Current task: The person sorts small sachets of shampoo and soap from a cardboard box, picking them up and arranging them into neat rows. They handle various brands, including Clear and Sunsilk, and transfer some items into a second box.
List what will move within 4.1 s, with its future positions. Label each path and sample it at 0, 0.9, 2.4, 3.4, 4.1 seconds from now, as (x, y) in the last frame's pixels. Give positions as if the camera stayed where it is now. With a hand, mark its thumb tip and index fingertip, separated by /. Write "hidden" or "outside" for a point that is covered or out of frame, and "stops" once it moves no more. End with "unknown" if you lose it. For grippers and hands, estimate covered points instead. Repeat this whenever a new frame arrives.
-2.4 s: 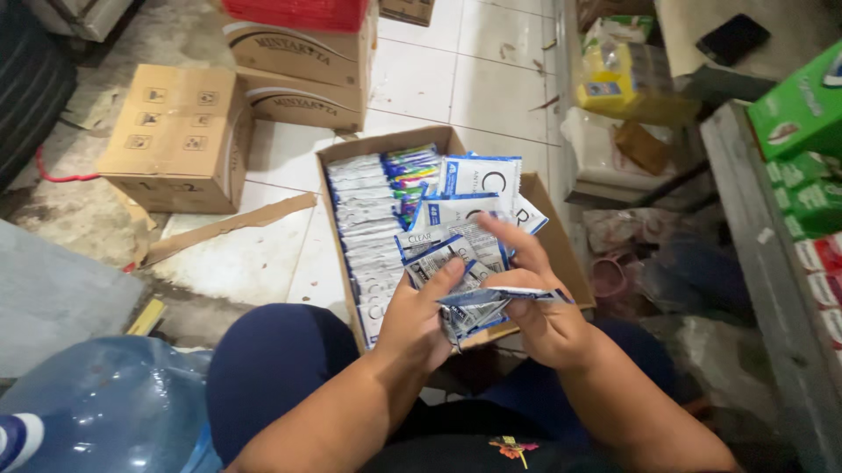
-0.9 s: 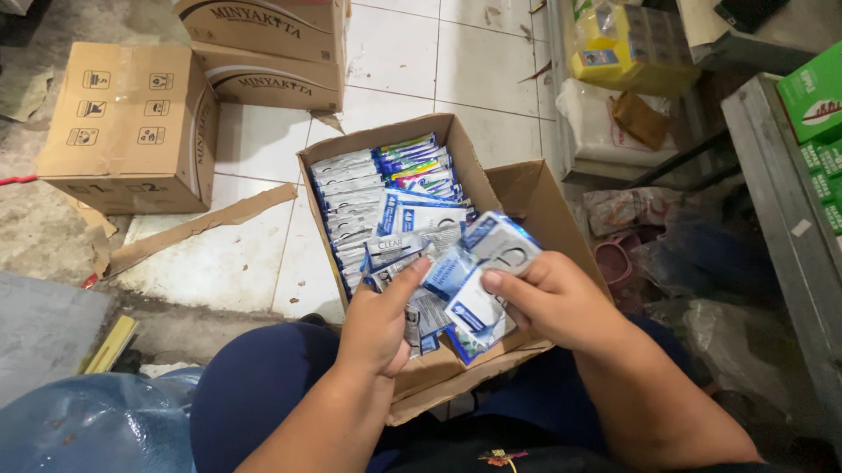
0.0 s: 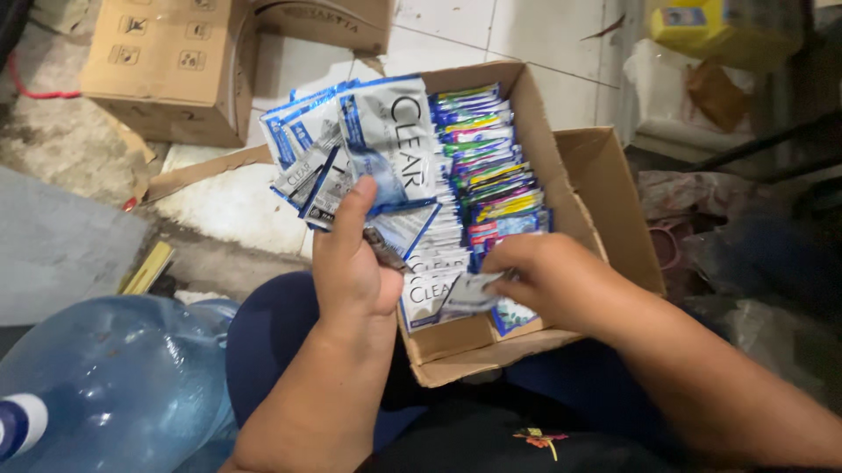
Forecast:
bunch of Clear shampoo sachets: (358, 160) (356, 167) (316, 167) (403, 187) (354, 176)
Clear shampoo sachet: (391, 142) (392, 145) (420, 282) hidden hidden
Clear shampoo sachet: hidden hidden (344, 203) (423, 209) (509, 238)
left hand: (367, 183)/(356, 152) (362, 189)/(351, 160) (316, 180)/(318, 153) (396, 195)/(409, 166) (340, 188)/(359, 164)
right hand: (492, 290)/(487, 273) (439, 300)/(439, 292) (425, 293)/(425, 272) (472, 220)/(484, 215) (527, 232)/(527, 200)

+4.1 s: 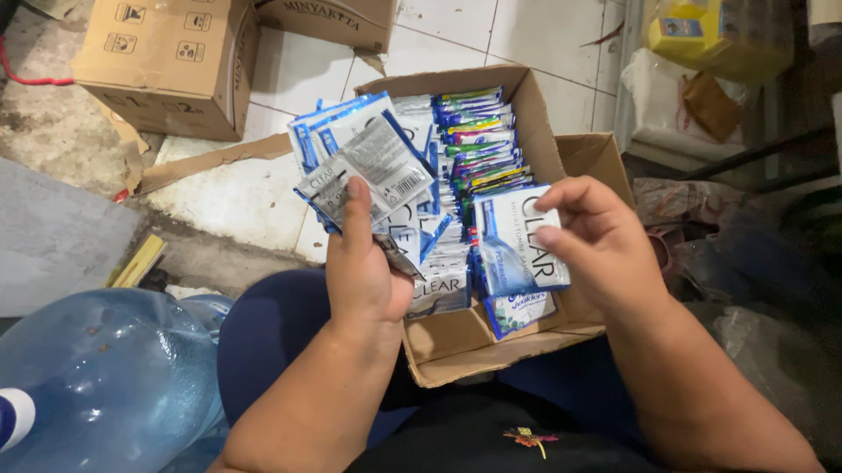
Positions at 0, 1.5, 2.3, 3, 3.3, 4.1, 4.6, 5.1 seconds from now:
bunch of Clear shampoo sachets: (368, 173) (408, 179) (393, 172) (344, 164) (353, 165) (440, 202) (429, 193) (450, 205)
Clear shampoo sachet: hidden (441, 239) (490, 250) (440, 287) (437, 291) hidden hidden hidden
Clear shampoo sachet: hidden hidden hidden hidden hidden (477, 209) (473, 221) (480, 254)
left hand: (354, 184)/(373, 161) (393, 193)/(418, 171) (374, 183)/(398, 153) (329, 181)/(347, 146) (336, 180)/(357, 146) (438, 207)/(453, 183) (425, 197)/(448, 188) (448, 207)/(469, 195)
right hand: (540, 235)/(541, 203) (454, 305)/(464, 263) (521, 268)/(515, 260) (475, 304)/(442, 294) (479, 313)/(432, 299) (509, 229)/(501, 210) (484, 281)/(482, 233) (485, 267)/(472, 206)

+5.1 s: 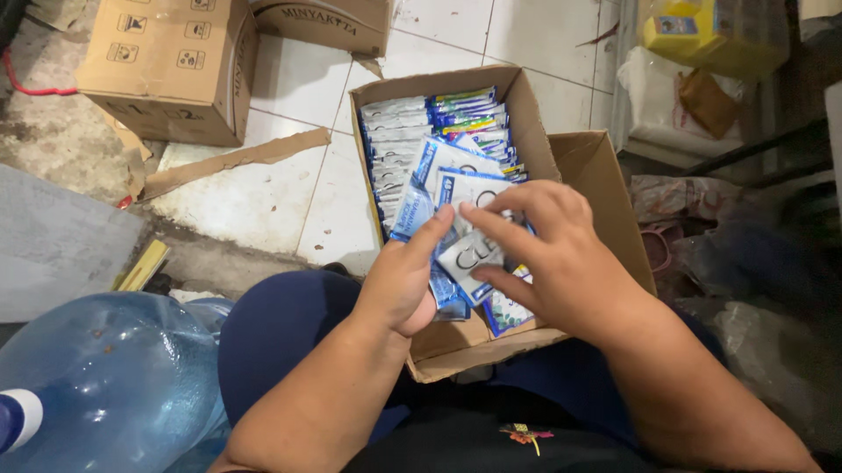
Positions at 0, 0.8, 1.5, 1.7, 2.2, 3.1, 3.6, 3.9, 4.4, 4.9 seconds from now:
bunch of Clear shampoo sachets: (445, 210) (363, 171) (384, 178) (419, 194) (332, 165) (393, 177) (461, 201) (453, 198) (410, 185) (388, 180)
Clear shampoo sachet: (474, 260) (425, 303) (441, 308) (441, 308) (441, 308) hidden hidden hidden hidden hidden
Clear shampoo sachet: hidden (380, 175) (403, 187) (455, 215) (479, 272) (447, 318) (447, 318) (447, 318) (447, 318) hidden
Clear shampoo sachet: hidden hidden hidden hidden (302, 162) (371, 173) (475, 204) (490, 195) (509, 193) (441, 330)
Clear shampoo sachet: hidden hidden hidden hidden hidden hidden hidden hidden (425, 172) (395, 167)
left hand: (442, 213)/(464, 200) (349, 182)/(362, 155) (376, 186)/(386, 162) (437, 209)/(438, 183) (327, 181)/(343, 151) (394, 192)/(396, 168) (479, 237)/(469, 204) (446, 211)/(464, 189) (387, 193)/(412, 175) (361, 189)/(391, 170)
right hand: (479, 272)/(465, 213) (451, 317)/(434, 303) (466, 267)/(462, 255) (488, 245)/(494, 217) (513, 282)/(512, 267) (462, 277)/(462, 263) (481, 221)/(493, 213) (504, 203)/(504, 201) (535, 197)/(532, 189) (455, 320)/(447, 306)

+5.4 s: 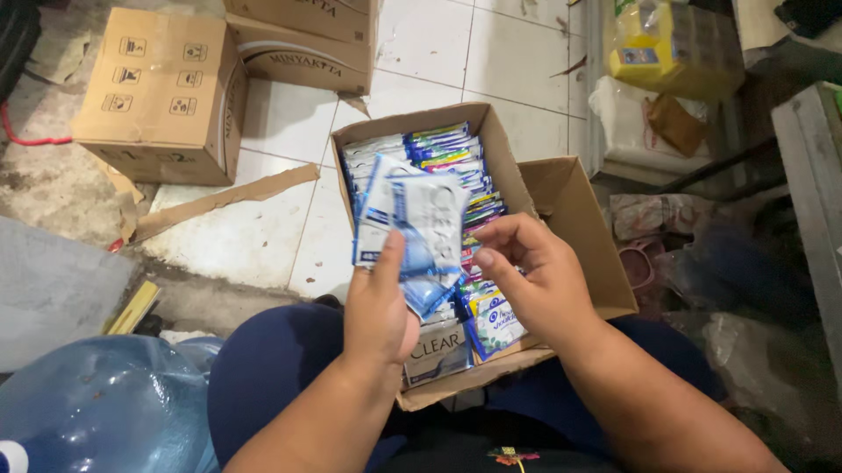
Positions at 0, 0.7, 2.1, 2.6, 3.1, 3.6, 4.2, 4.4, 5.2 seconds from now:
bunch of Clear shampoo sachets: (410, 234) (327, 218) (441, 278) (348, 238) (358, 239) (371, 240) (437, 272) (438, 275) (358, 230)
Clear shampoo sachet: (428, 226) (457, 286) (430, 360) hidden hidden hidden hidden hidden hidden
Clear shampoo sachet: hidden (319, 191) (474, 246) (429, 337) (420, 355) (418, 366) (427, 359) (427, 359) hidden
Clear shampoo sachet: hidden hidden hidden (342, 225) (351, 228) (361, 228) (460, 265) (469, 258) (429, 362)
left hand: (395, 236)/(411, 218) (301, 228)/(328, 201) (442, 257)/(457, 233) (319, 231)/(344, 206) (331, 234)/(349, 207) (342, 229)/(363, 209) (451, 267)/(446, 233) (447, 270)/(444, 233) (345, 229)/(332, 204)
right hand: (478, 257)/(478, 239) (489, 287)/(481, 281) (499, 257)/(498, 236) (456, 345)/(452, 328) (445, 364)/(434, 345) (435, 361)/(432, 333) (474, 275)/(482, 250) (488, 263)/(496, 245) (445, 345)/(445, 336)

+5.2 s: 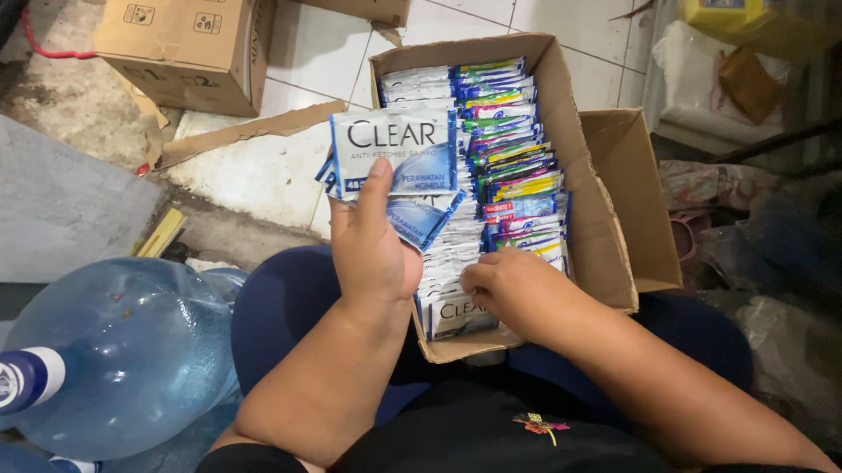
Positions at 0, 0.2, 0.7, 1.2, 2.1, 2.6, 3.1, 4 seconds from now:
bunch of Clear shampoo sachets: (395, 171) (408, 175) (465, 223) (367, 163) (469, 206) (408, 169) (460, 291) hidden
Clear shampoo sachet: (395, 152) (407, 157) (495, 196) (474, 286) (463, 313) hidden hidden hidden
Clear shampoo sachet: hidden hidden hidden (374, 164) (486, 206) (455, 303) hidden hidden
left hand: (382, 169)/(369, 140) (395, 169)/(389, 137) (478, 203)/(474, 160) (368, 163)/(341, 119) (479, 207)/(483, 178) (380, 164)/(381, 135) (452, 316)/(451, 276) (415, 285)/(421, 280)
right hand: (474, 300)/(474, 291) (467, 305)/(467, 296) (536, 221)/(538, 191) (505, 285)/(504, 270) (526, 223)/(528, 193) (484, 313)/(477, 297) (486, 301)/(477, 264) (462, 303)/(458, 287)

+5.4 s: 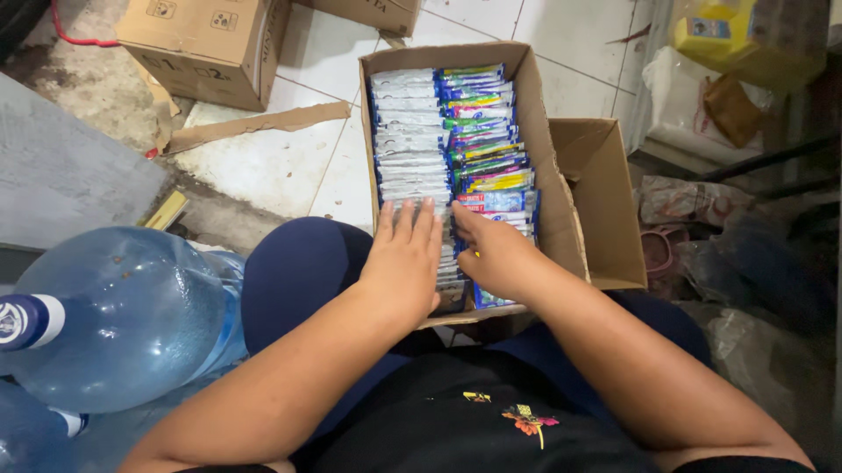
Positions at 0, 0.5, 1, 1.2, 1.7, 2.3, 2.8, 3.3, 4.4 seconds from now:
open cardboard box with rows of sachets: (467, 184) (467, 184) (467, 184) (467, 184) (451, 185) (459, 163) (463, 165) (448, 181) (448, 181)
small stack of Clear sachets: hidden hidden hidden hidden hidden (509, 264) (526, 241) (541, 214) (344, 236)
left hand: (430, 298)/(432, 217) (453, 283)/(434, 208) (457, 284)/(439, 208) (456, 285)/(448, 209) (457, 311)/(485, 298) (477, 279)/(499, 257) (486, 264)/(507, 241) (480, 216)/(493, 202) (317, 238)/(313, 228)
right hand: (465, 257)/(456, 205) (473, 176)/(459, 128) (461, 158)/(446, 108) (511, 158)/(487, 123) (593, 203)/(578, 183) (526, 268)/(519, 254) (544, 237)/(539, 229) (575, 252)/(586, 241) (423, 313)/(425, 299)

